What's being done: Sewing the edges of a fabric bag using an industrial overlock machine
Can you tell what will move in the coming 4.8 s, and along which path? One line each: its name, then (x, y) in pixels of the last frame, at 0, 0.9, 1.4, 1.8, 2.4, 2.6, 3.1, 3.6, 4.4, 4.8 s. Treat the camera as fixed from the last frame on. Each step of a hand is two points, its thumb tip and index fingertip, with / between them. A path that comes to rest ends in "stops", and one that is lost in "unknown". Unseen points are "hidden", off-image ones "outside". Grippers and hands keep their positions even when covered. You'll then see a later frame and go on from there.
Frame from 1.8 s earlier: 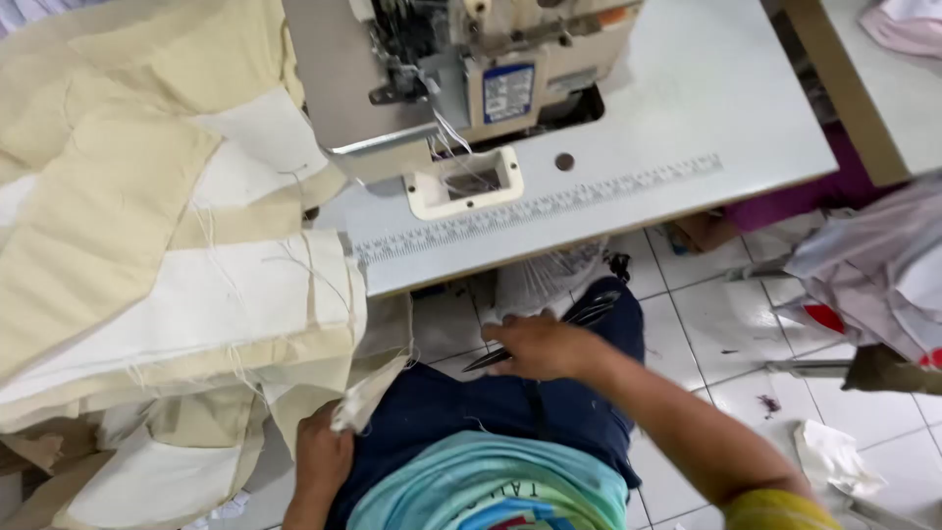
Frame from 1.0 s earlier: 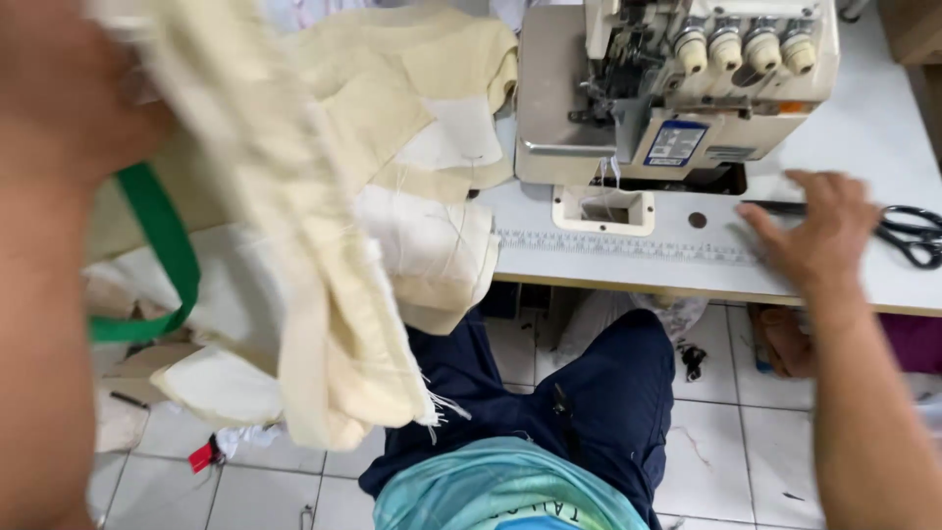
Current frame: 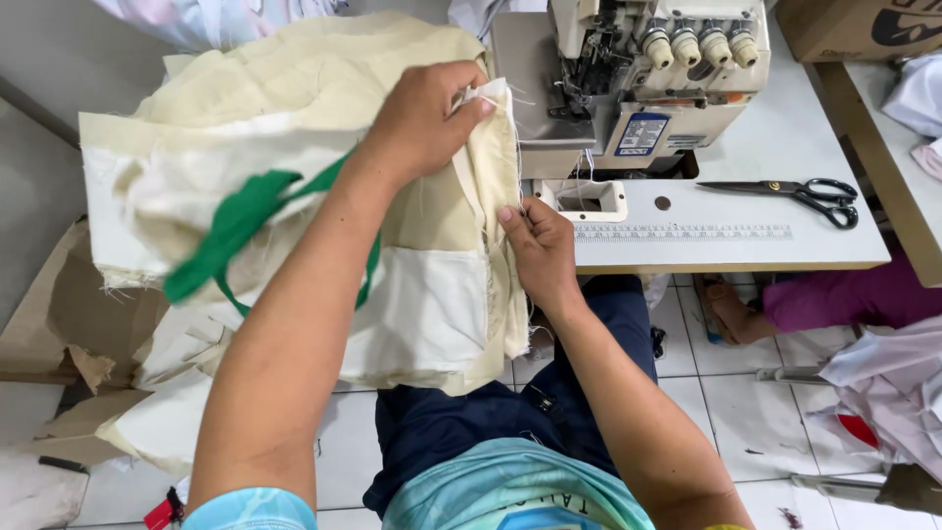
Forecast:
cream and white fabric bag with green handles: (316, 236) (426, 205) (446, 193) (445, 193) (439, 178) (444, 169) (445, 148) (426, 160) (471, 169) (463, 164)
left hand: (487, 102)/(474, 112) (576, 120)/(566, 122) (584, 105)/(580, 105) (588, 108)/(574, 103) (568, 100)/(570, 76) (565, 88)/(569, 59) (428, 90)/(390, 86) (421, 103)/(399, 89) (580, 141)/(578, 116) (579, 136)/(573, 114)
right hand: (501, 207)/(512, 233) (563, 233)/(587, 188) (574, 209)/(587, 168) (585, 201)/(602, 171) (580, 200)/(588, 211) (579, 192)/(587, 204) (598, 142)/(601, 164) (685, 202)/(691, 194) (587, 189)/(582, 191) (590, 173)/(587, 179)

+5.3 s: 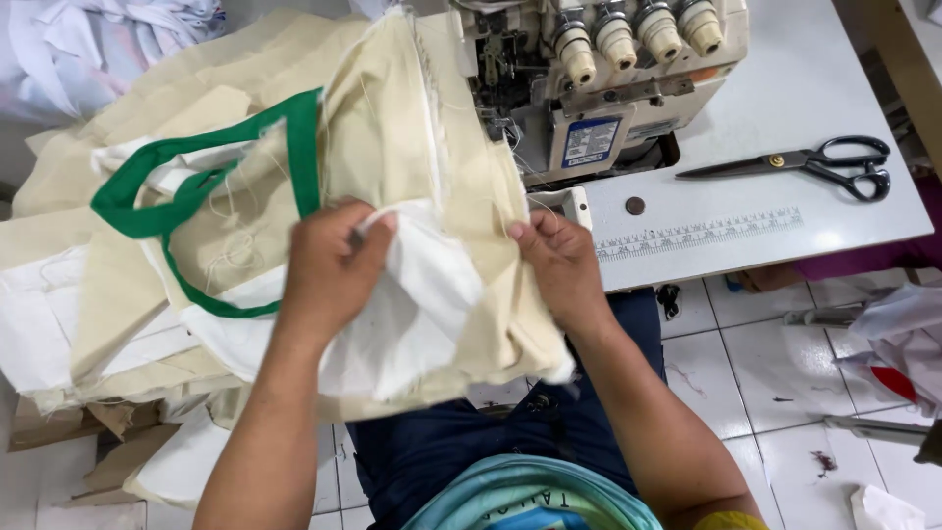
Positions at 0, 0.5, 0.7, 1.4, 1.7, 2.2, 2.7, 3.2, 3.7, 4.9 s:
cream and white fabric bag with green handles: (353, 228) (339, 216) (339, 216) (346, 203) (357, 200) (331, 210) (315, 163) (325, 165) (321, 144) (290, 138)
left hand: (393, 228)/(388, 241) (506, 208)/(470, 179) (495, 192)/(473, 156) (503, 162)/(468, 119) (373, 249)/(283, 132) (260, 248)/(188, 233) (204, 205)/(129, 125) (499, 240)/(450, 170) (492, 206)/(465, 140) (467, 161)/(479, 143)
right hand: (515, 226)/(511, 234) (508, 231)/(510, 244) (512, 221)/(511, 230) (507, 224)/(510, 233) (522, 254)/(504, 237) (543, 253)/(518, 246) (496, 272)/(487, 277) (512, 269)/(516, 295) (514, 201)/(511, 224) (578, 232)/(570, 251)

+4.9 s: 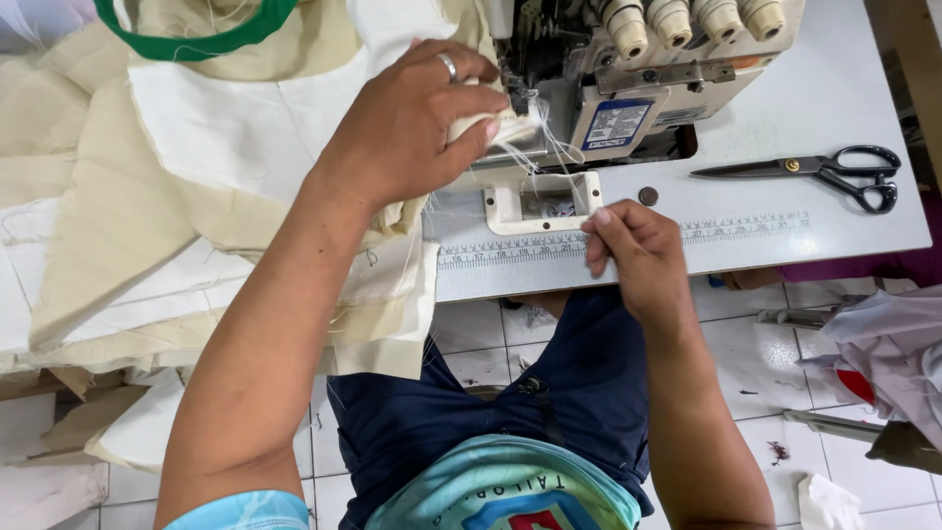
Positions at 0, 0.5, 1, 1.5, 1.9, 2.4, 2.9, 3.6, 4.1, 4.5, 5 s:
cream and white fabric bag with green handles: (294, 81) (291, 88) (288, 92) (282, 146) (330, 241) (330, 224) (349, 253) (352, 250) (348, 228) (340, 235) (306, 252)
left hand: (491, 127)/(504, 108) (487, 96)/(492, 78) (465, 85)/(472, 25) (431, 104)/(408, 68) (431, 126)/(407, 124) (408, 112)/(407, 115) (425, 131)/(480, 103) (428, 117)/(499, 105) (452, 110)/(466, 47) (354, 66)/(360, 50) (494, 181)/(480, 155)
right hand: (596, 216)/(585, 235) (699, 288)/(717, 225) (426, 256)/(423, 214) (365, 275)/(353, 260) (549, 288)/(522, 295) (488, 257)/(478, 265) (514, 278)/(494, 260) (523, 261)/(509, 241) (511, 251)/(509, 225) (514, 291)/(492, 277) (505, 289)/(483, 270)

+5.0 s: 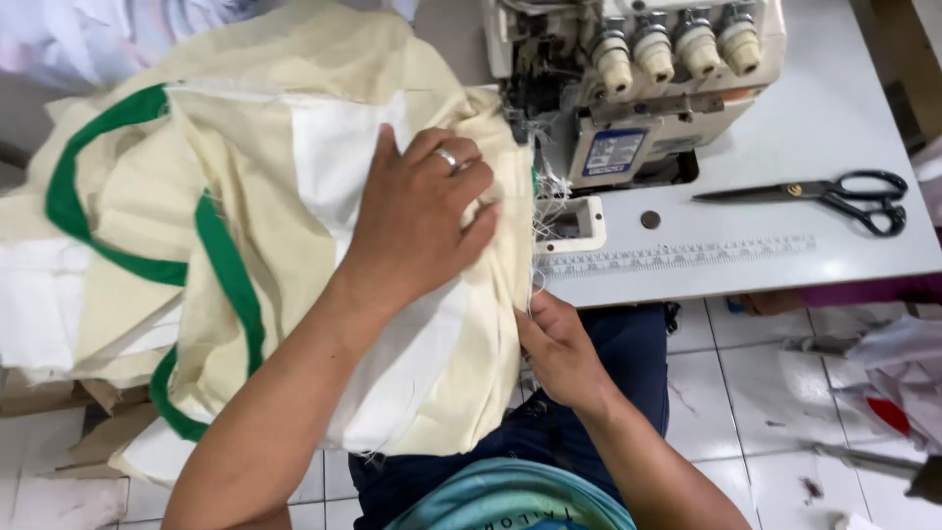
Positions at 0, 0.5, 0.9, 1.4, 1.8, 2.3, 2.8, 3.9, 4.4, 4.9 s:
cream and white fabric bag with green handles: (324, 265) (340, 232) (336, 231) (331, 223) (330, 209) (335, 184) (329, 181) (330, 165) (477, 170) (494, 186)
left hand: (497, 201)/(484, 177) (498, 165)/(506, 135) (496, 151)/(507, 126) (496, 147)/(503, 123) (496, 126)/(498, 101) (490, 98)/(486, 69) (537, 258)/(513, 195) (544, 249)/(531, 172) (548, 218)/(553, 163) (553, 205)/(560, 158)
right hand: (509, 303)/(489, 286) (527, 264)/(512, 258) (524, 268)/(512, 250) (525, 265)/(514, 250) (533, 252)/(530, 252) (528, 250)/(530, 261) (532, 254)/(531, 279) (528, 251)/(522, 265) (539, 256)/(539, 278) (544, 260)/(537, 278)

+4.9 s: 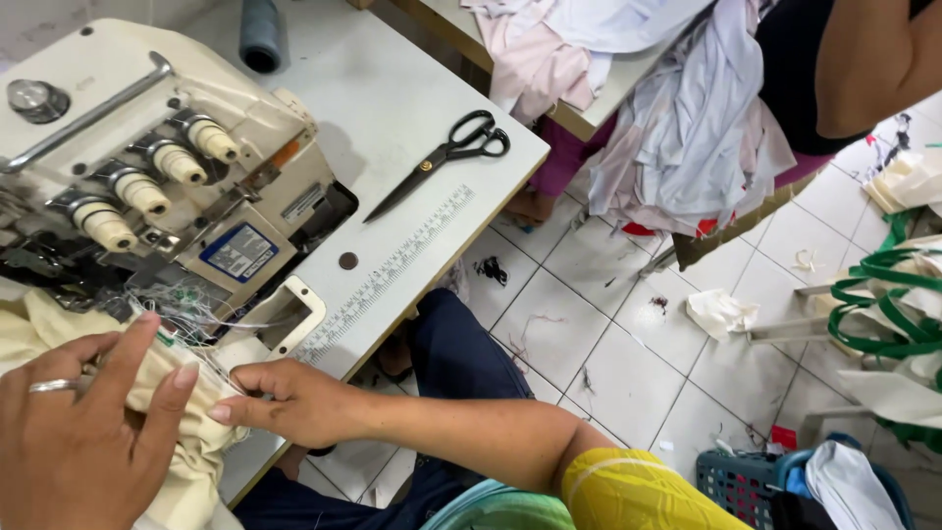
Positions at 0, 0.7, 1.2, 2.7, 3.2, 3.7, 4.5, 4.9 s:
cream and white fabric bag with green handles: (88, 405) outside outside outside outside outside outside outside
left hand: (183, 360)/(152, 321) (122, 397)/(105, 363) (113, 388)/(99, 350) (27, 376)/(36, 347) (43, 362)/(65, 341) (71, 453)/outside outside outside
right hand: (216, 410)/(238, 419) (214, 413)/(220, 417) (193, 401)/(200, 410) (139, 343)/(196, 344) (139, 348)/(189, 346) (135, 501)/(114, 482) (86, 509)/(55, 494) (96, 514)/(71, 500)

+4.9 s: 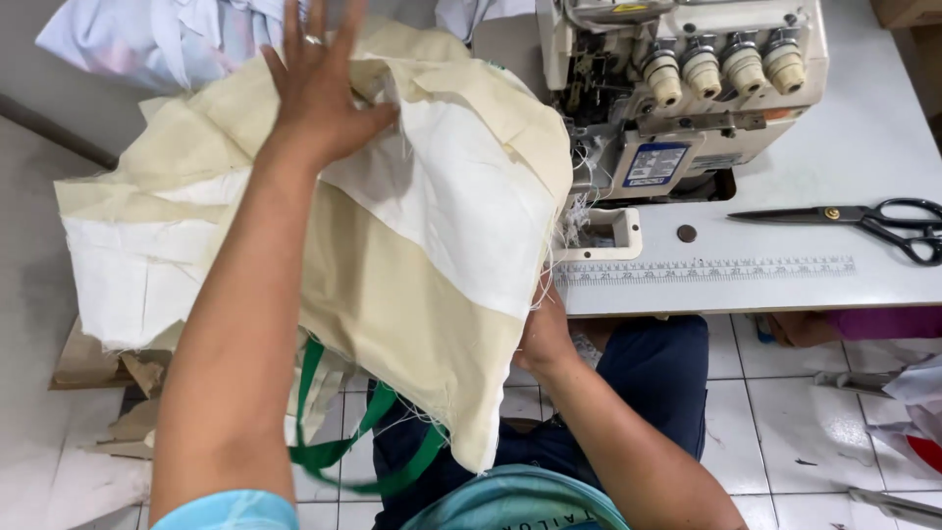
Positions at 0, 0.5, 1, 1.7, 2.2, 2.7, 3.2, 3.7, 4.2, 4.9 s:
cream and white fabric bag with green handles: (405, 236) (384, 229) (398, 264) (402, 267) (406, 258) (409, 232) (418, 204) (406, 196) (406, 152) (397, 145)
left hand: (393, 115)/(356, 23) (281, 53)/(271, 55) (559, 191)/(550, 148) (564, 189)/(554, 153) (543, 179)/(552, 131) (537, 136)/(540, 110) (513, 113)/(530, 99) (561, 181)/(538, 132) (535, 130)/(534, 85) (552, 156)/(556, 142)
right hand: (491, 262)/(474, 240) (533, 273)/(516, 255) (557, 275)/(542, 277) (578, 269)/(573, 282) (579, 242)/(578, 258) (567, 263)/(564, 263) (578, 233)/(580, 251) (582, 247)/(579, 259) (554, 224)/(547, 227) (569, 173)/(586, 207)

